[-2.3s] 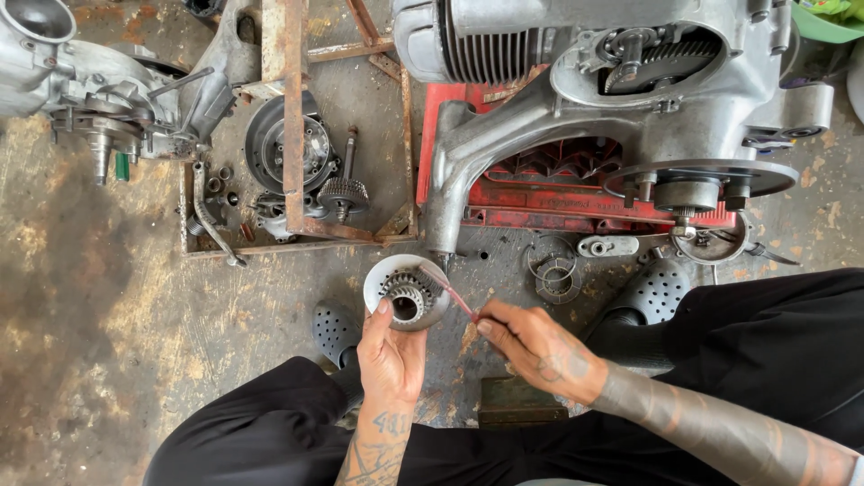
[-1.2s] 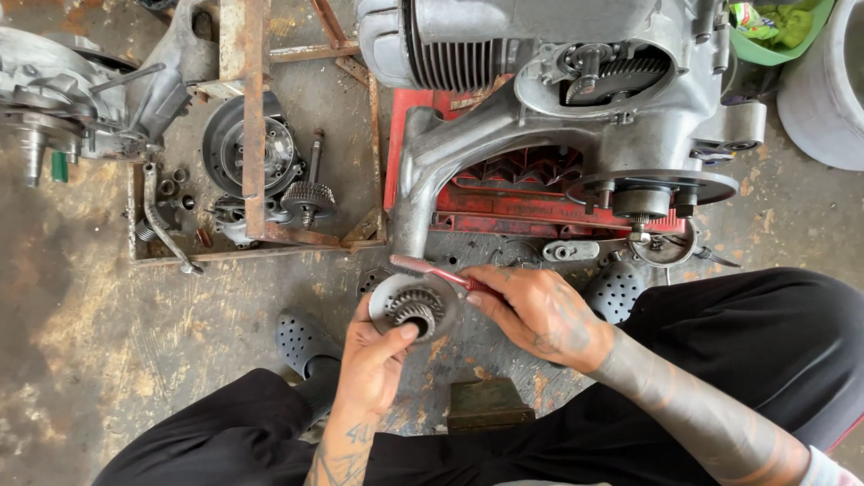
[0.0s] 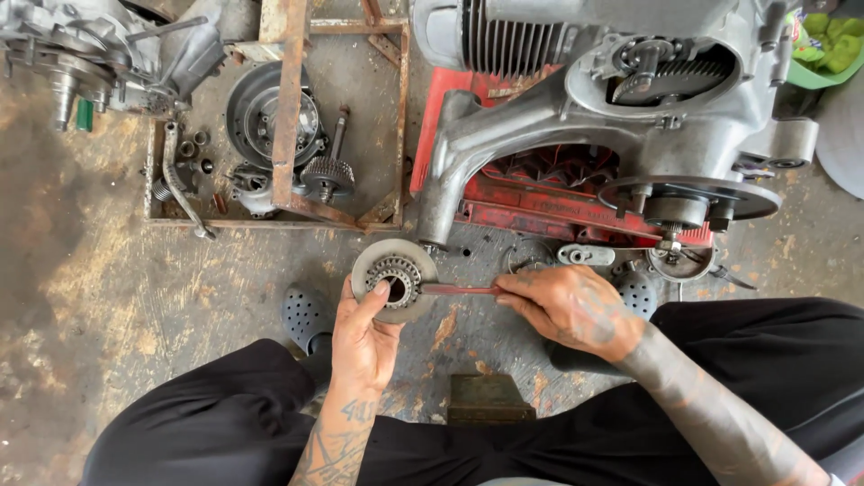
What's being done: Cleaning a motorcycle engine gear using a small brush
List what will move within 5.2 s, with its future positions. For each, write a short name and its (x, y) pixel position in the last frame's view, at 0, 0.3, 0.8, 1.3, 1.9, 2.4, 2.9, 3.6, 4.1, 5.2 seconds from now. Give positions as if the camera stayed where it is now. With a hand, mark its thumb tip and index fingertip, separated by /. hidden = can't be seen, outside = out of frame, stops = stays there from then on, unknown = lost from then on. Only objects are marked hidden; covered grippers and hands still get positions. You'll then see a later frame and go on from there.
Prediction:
metal gear with round flange: (394, 281) (400, 278) (440, 302) (436, 306) (433, 292) (419, 287) (424, 287) (437, 287) (440, 284) (429, 280)
small red-handled brush: (463, 289) (460, 302) (494, 303) (477, 311) (470, 305) (495, 250) (470, 312) (479, 310) (483, 302) (500, 292)
left hand: (383, 286)/(372, 273) (381, 281)/(379, 268) (438, 301)/(426, 278) (435, 297)/(424, 285) (424, 288)/(418, 277) (413, 290)/(404, 276) (412, 295)/(407, 279) (454, 312)/(435, 281) (455, 309)/(437, 272) (444, 306)/(422, 271)
right hand: (506, 298)/(493, 281) (505, 309)/(488, 294) (522, 276)/(508, 263) (498, 289)/(491, 279) (495, 294)/(492, 280) (529, 261)/(527, 250) (523, 317)/(495, 312) (512, 323)/(501, 320) (513, 311)/(503, 316) (540, 303)/(522, 326)

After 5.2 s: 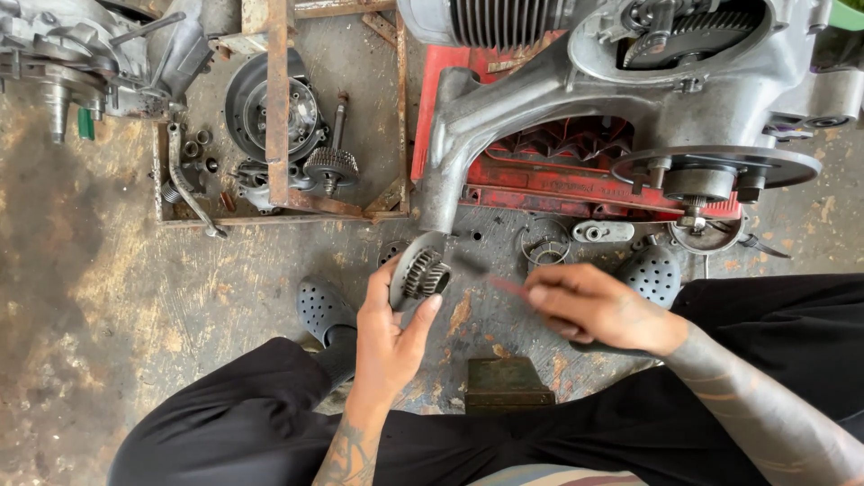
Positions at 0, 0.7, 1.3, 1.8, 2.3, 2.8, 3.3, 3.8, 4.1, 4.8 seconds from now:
metal gear with round flange: (421, 271) (328, 308) (374, 311) (393, 314) (395, 312) (401, 266) (396, 257) stops
small red-handled brush: (495, 281) (553, 328) (518, 296) (532, 282) stops
left hand: (438, 299)/(414, 262) (320, 312)/(308, 310) (380, 315)/(360, 308) (391, 318)/(386, 308) (391, 314)/(397, 307) (387, 304)/(394, 305) (390, 298)/(396, 303) stops
right hand: (537, 290)/(519, 315) (553, 337)/(551, 325) (521, 302)/(518, 296) (420, 328)/(416, 290) (389, 329)/(385, 300) (404, 279)/(406, 256) (401, 272)/(401, 253) stops

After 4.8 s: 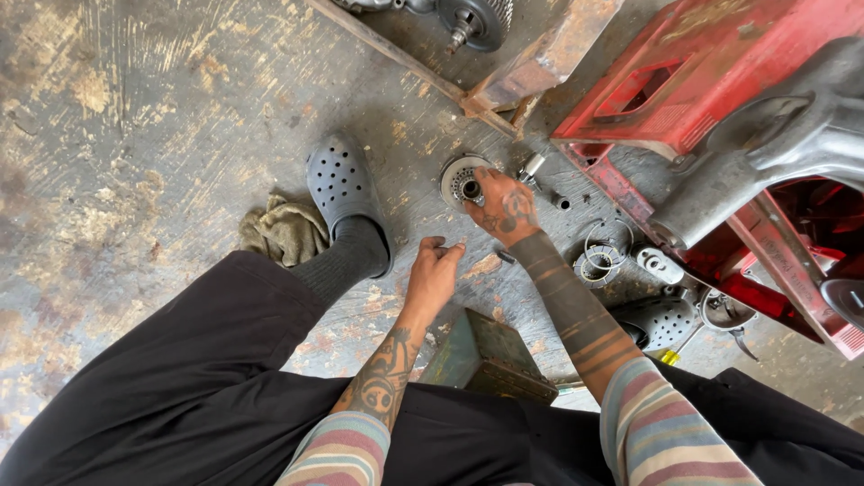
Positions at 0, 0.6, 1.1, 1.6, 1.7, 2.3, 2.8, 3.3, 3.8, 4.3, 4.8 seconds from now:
metal gear with round flange: (468, 184) (465, 181) (467, 182) (471, 184) (471, 185) (489, 224) (534, 307) (574, 341) (578, 335) (554, 327) (585, 319)
dark round clutch plate with holes: hidden hidden hidden (464, 175) (464, 178) (468, 227) (508, 303) (540, 311) (531, 302) (492, 307) (462, 269)
left hand: (465, 246)/(446, 244) (466, 245)/(447, 242) (473, 248)/(452, 242) (475, 247)/(453, 244) (473, 246)/(452, 242) (422, 217)/(437, 232) (527, 273)/(531, 274) (554, 332)/(554, 298) (547, 311)/(548, 289) (509, 292)/(522, 272) (482, 247)/(480, 223)
right hand: (466, 207)/(479, 186) (460, 200)/(472, 172) (467, 204)/(472, 174) (468, 200)/(478, 175) (468, 202)/(481, 178) (489, 237)/(502, 206) (531, 325)/(540, 289) (575, 361)/(570, 292) (547, 350)/(580, 311) (540, 339)/(568, 303) (562, 337)/(590, 307)

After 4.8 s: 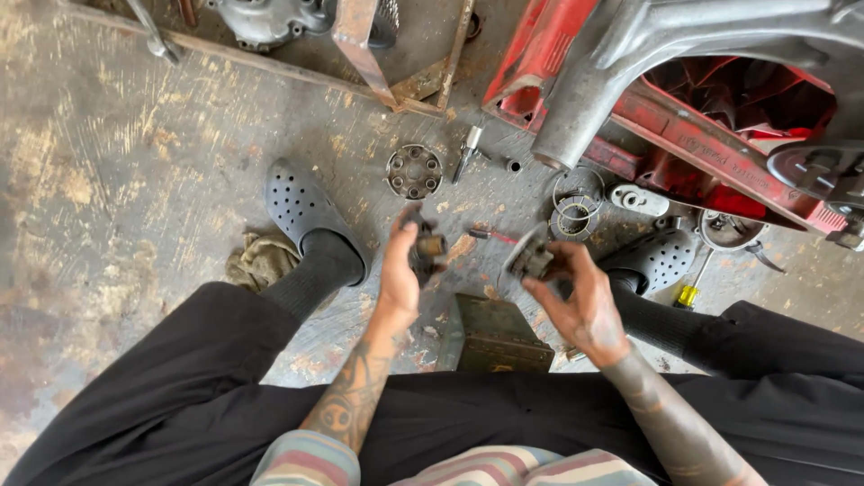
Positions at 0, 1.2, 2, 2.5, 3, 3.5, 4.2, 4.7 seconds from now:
metal gear with round flange: (527, 261) (484, 197) stops
dark round clutch plate with holes: (421, 250) (408, 241) (406, 183) (411, 177) stops
left hand: (414, 223)/(418, 201) (391, 226)/(401, 226) (388, 208)/(384, 193) (393, 208)/(393, 197) (393, 208)/(393, 196) (392, 207)/(390, 195) (395, 206)/(393, 193) (400, 198)/(393, 191)
right hand: (522, 284)/(544, 247) (409, 245)/(404, 219) (407, 193)/(411, 171) (418, 192)/(413, 172) (415, 188)/(410, 166) stops

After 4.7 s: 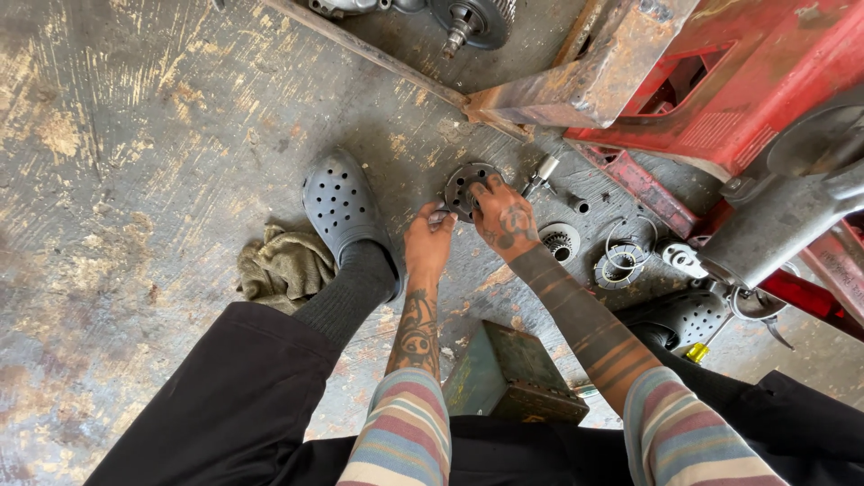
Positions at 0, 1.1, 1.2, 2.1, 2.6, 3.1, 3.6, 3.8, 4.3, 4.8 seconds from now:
dark round clutch plate with holes: (473, 192) (471, 191) (471, 193) (470, 194) (465, 199) (462, 200) (464, 202) (462, 204) (459, 209) (455, 211)
left hand: (453, 219)/(443, 207) (453, 212)/(440, 190) (453, 214)/(442, 192) (454, 194)/(441, 181) (448, 197)/(438, 186) (451, 190)/(437, 185) (450, 191)/(437, 187) (448, 193)/(433, 189) (434, 185)/(429, 192) (424, 186)/(424, 198)
right hand: (473, 206)/(471, 184) (477, 206)/(469, 188) (475, 208)/(465, 186) (464, 204)/(468, 191) (461, 212)/(461, 186) (460, 212)/(451, 181) (455, 211)/(456, 191) (451, 212)/(453, 191) (443, 244)/(486, 180) (446, 241)/(480, 178)

